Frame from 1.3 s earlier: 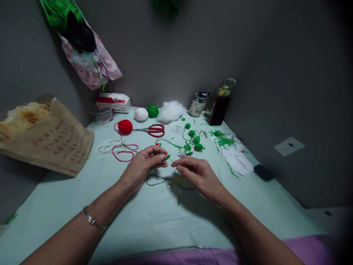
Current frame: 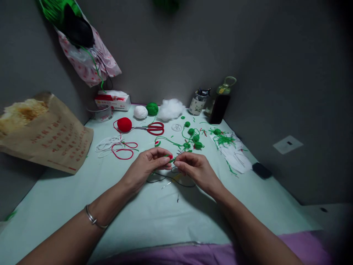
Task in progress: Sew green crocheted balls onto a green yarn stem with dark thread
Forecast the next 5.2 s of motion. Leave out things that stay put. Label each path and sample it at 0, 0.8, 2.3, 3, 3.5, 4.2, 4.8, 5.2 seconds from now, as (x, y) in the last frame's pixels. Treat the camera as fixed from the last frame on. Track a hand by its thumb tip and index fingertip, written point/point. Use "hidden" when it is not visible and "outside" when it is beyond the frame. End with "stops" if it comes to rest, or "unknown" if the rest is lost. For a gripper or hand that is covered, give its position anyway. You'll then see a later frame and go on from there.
green and red crocheted piece with yarn stem: (171, 158) (175, 174) (171, 168) (170, 169) (171, 169) (171, 168) (165, 155) (166, 157)
sewing needle with dark thread: (174, 160) (195, 142) (215, 137) (226, 135) (230, 133) (227, 134) (173, 158) (172, 160)
left hand: (171, 158)/(171, 156) (180, 175)/(175, 172) (174, 166)/(169, 164) (173, 167)/(168, 165) (173, 167)/(169, 165) (173, 166)/(168, 164) (167, 158)/(163, 154) (169, 160)/(165, 157)
right hand: (174, 162)/(175, 167) (199, 139)/(199, 143) (215, 133)/(219, 135) (227, 131)/(230, 133) (229, 130)/(232, 132) (227, 130)/(229, 133) (177, 163)/(174, 166) (178, 165)/(175, 169)

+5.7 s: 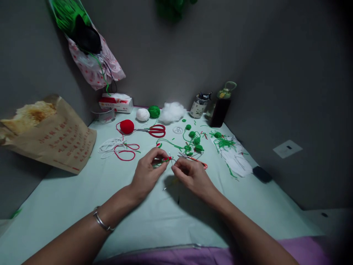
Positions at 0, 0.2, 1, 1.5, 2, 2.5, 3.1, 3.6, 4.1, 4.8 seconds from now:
green and red crocheted piece with yarn stem: (167, 159) (173, 165) (172, 160) (173, 161) (173, 162) (173, 162) (171, 158) (169, 155) (169, 156) (172, 158)
sewing needle with dark thread: (172, 164) (177, 165) (245, 145) (181, 160) (196, 159) (180, 157) (181, 151) (180, 158) stops
left hand: (167, 162)/(168, 160) (167, 165)/(173, 168) (174, 160)/(170, 158) (175, 164)/(173, 162) (175, 165)/(172, 163) (175, 164)/(174, 156) (173, 160)/(171, 160) (172, 157)/(168, 157) (172, 157)/(168, 158) (172, 157)/(172, 160)
right hand: (173, 167)/(178, 177) (178, 165)/(179, 170) (249, 132)/(254, 134) (182, 161)/(181, 166) (202, 155)/(199, 158) (185, 157)/(181, 161) (188, 154)/(180, 151) (185, 162)/(180, 162) (185, 161)/(180, 165) (185, 162)/(177, 160)

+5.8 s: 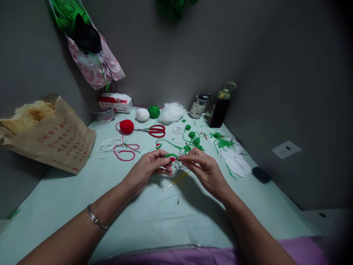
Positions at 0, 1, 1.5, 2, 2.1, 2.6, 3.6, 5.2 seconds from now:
green and red crocheted piece with yarn stem: (172, 158) (171, 161) (156, 151) (156, 149) (161, 151) (168, 157) (169, 160) (152, 157)
sewing needle with dark thread: (178, 159) (174, 163) (285, 131) (270, 144) (226, 138) (176, 160) (175, 163) (263, 144)
left hand: (173, 159)/(172, 161) (175, 163)/(172, 165) (158, 155)/(156, 154) (159, 150)/(155, 149) (163, 152)/(159, 151) (170, 159)/(166, 157) (168, 163)/(170, 164) (153, 158)/(149, 154)
right hand: (184, 162)/(177, 160) (178, 165)/(172, 168) (285, 132)/(280, 138) (277, 135)/(269, 133) (235, 141)/(232, 140) (180, 163)/(176, 165) (179, 165)/(176, 169) (277, 134)/(276, 131)

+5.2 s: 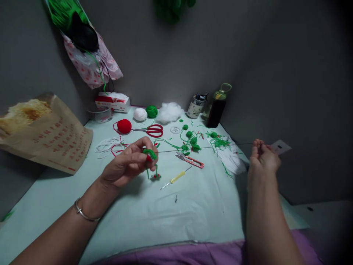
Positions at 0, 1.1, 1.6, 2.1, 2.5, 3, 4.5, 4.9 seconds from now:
green and red crocheted piece with yarn stem: (151, 156) (173, 158) (171, 157) (173, 158) (174, 159) (172, 160) (163, 160) (167, 162)
sewing needle with dark thread: (257, 143) (177, 156) (179, 157) (178, 158) (178, 161) (175, 159) (245, 137) (173, 158)
left hand: (152, 156)/(148, 153) (171, 158)/(170, 159) (169, 156)/(167, 158) (171, 158)/(169, 159) (172, 159)/(172, 160) (172, 160)/(171, 160) (168, 155)/(168, 160) (171, 159)/(166, 161)
right hand: (270, 134)/(269, 131) (180, 156)/(175, 156) (183, 158)/(179, 160) (183, 159)/(180, 163) (180, 161)/(180, 165) (179, 160)/(176, 159) (251, 132)/(257, 136) (176, 158)/(172, 156)

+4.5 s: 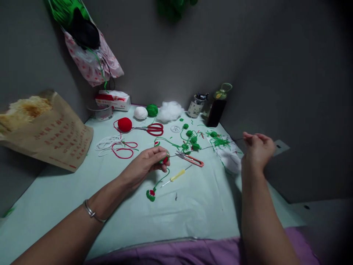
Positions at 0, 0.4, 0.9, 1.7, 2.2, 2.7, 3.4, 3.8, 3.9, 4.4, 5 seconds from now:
green and red crocheted piece with yarn stem: (164, 158) (168, 160) (175, 157) (173, 159) (174, 156) (173, 158) (170, 159) (172, 159) (174, 157) (175, 163) (171, 157)
sewing needle with dark thread: (245, 137) (174, 156) (178, 160) (176, 161) (178, 159) (177, 161) (176, 162) (175, 162) (175, 165) (179, 159) (185, 153)
left hand: (169, 153)/(169, 159) (172, 157)/(167, 159) (174, 161)/(171, 163) (170, 161)/(166, 164) (170, 157)/(173, 153) (170, 157)/(168, 157) (168, 158)/(167, 161) (170, 159)/(169, 162) (171, 160)/(170, 164) (173, 158)/(172, 158) (170, 155)/(172, 154)
right hand: (251, 131)/(257, 135) (177, 156)/(173, 154) (178, 155)/(179, 156) (177, 158)/(177, 159) (180, 155)/(180, 155) (176, 159)/(174, 158) (176, 167)/(165, 165) (174, 159)/(176, 157) (176, 157)/(177, 154) (178, 154)/(173, 157) (187, 151)/(187, 153)

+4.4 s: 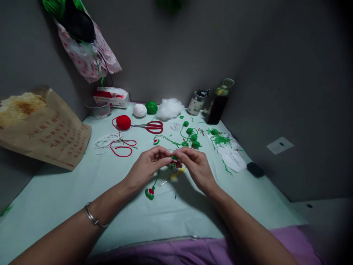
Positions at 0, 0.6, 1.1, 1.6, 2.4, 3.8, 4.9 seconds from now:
green and red crocheted piece with yarn stem: (174, 162) (170, 155) (168, 154) (167, 153) stops
sewing needle with dark thread: (178, 158) (184, 151) (188, 151) (176, 153) (175, 155) stops
left hand: (172, 156)/(171, 156) (169, 154)/(170, 153) (168, 153)/(166, 152) (168, 153)/(165, 150) (169, 154)/(166, 151) (166, 150)/(165, 148) (166, 151)/(165, 149)
right hand: (177, 152)/(172, 156) (186, 149)/(186, 151) (192, 147)/(186, 137) (182, 162)/(176, 154) (181, 163)/(175, 156) (180, 161)/(176, 161) (180, 160)/(176, 161)

